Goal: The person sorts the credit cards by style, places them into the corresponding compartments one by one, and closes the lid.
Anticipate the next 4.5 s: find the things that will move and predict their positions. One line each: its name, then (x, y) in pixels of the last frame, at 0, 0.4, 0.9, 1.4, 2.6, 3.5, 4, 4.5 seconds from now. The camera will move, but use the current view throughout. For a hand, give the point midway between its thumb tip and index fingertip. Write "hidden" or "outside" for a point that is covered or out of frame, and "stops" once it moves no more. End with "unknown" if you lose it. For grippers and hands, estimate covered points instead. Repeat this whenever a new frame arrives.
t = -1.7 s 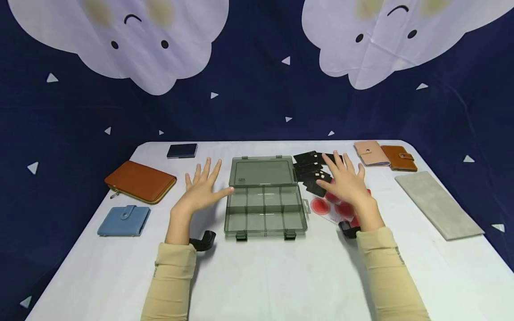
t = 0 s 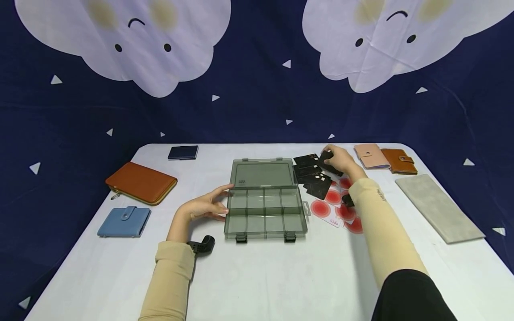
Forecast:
black credit card: (329, 163) (309, 160) (268, 178) (251, 198) (246, 203) stops
black credit card: (306, 160) (306, 160) (306, 160) (306, 160) hidden (310, 167) (311, 173) (316, 173)
right hand: (325, 157) (307, 149) (270, 166) (256, 189) (285, 160) (312, 172) (313, 176) (312, 170)

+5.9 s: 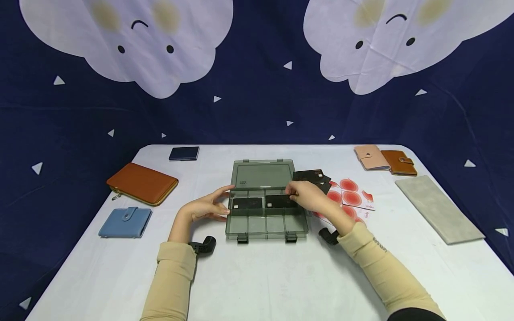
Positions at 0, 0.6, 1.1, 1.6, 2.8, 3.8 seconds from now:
black credit card: (307, 175) (307, 175) (304, 177) (305, 178) (310, 166) (254, 189)
right hand: (289, 197) (289, 198) (306, 172) (305, 177) (304, 160) (263, 179)

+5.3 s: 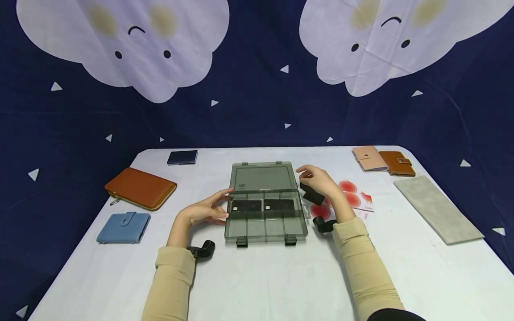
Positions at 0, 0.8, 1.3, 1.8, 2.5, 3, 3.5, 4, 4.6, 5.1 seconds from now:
black credit card: (307, 185) (312, 187) (313, 185) (307, 177) (281, 200) (281, 204) stops
right hand: (299, 176) (310, 187) (312, 182) (304, 164) (287, 191) (288, 199) (289, 198) (314, 188) (321, 197) (319, 186)

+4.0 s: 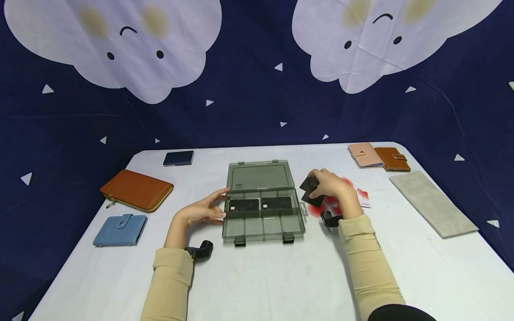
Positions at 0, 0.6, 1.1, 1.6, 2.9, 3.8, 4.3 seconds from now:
black credit card: (314, 195) (314, 191) (311, 187) (300, 176) (242, 203) stops
right hand: (310, 186) (318, 195) (316, 183) (307, 172) (254, 194) (250, 198) (288, 174)

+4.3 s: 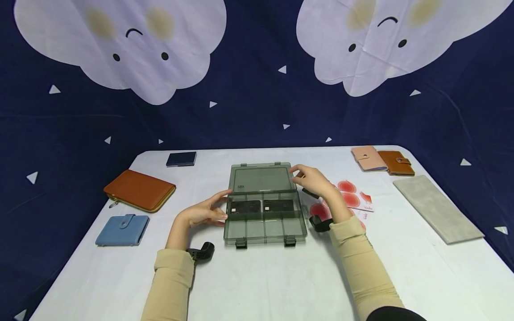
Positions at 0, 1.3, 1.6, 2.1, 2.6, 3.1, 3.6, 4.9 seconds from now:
black credit card: (312, 191) (309, 181) (306, 174) (283, 191) (281, 205) stops
red and white card: (357, 202) (357, 202) (357, 202) (357, 202) (357, 202) (357, 202) (357, 202) (344, 194)
right hand: (291, 176) (319, 176) (311, 163) (286, 182) (278, 198) (281, 199) (305, 190) (341, 191)

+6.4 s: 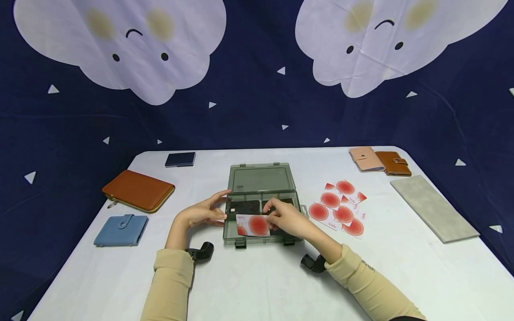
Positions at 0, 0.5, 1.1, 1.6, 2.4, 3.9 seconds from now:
red and white card: (350, 190) (350, 190) (350, 190) (350, 190) (347, 189) (315, 187)
right hand: (267, 215) (260, 228) (259, 233) (292, 189) (346, 187) (317, 179)

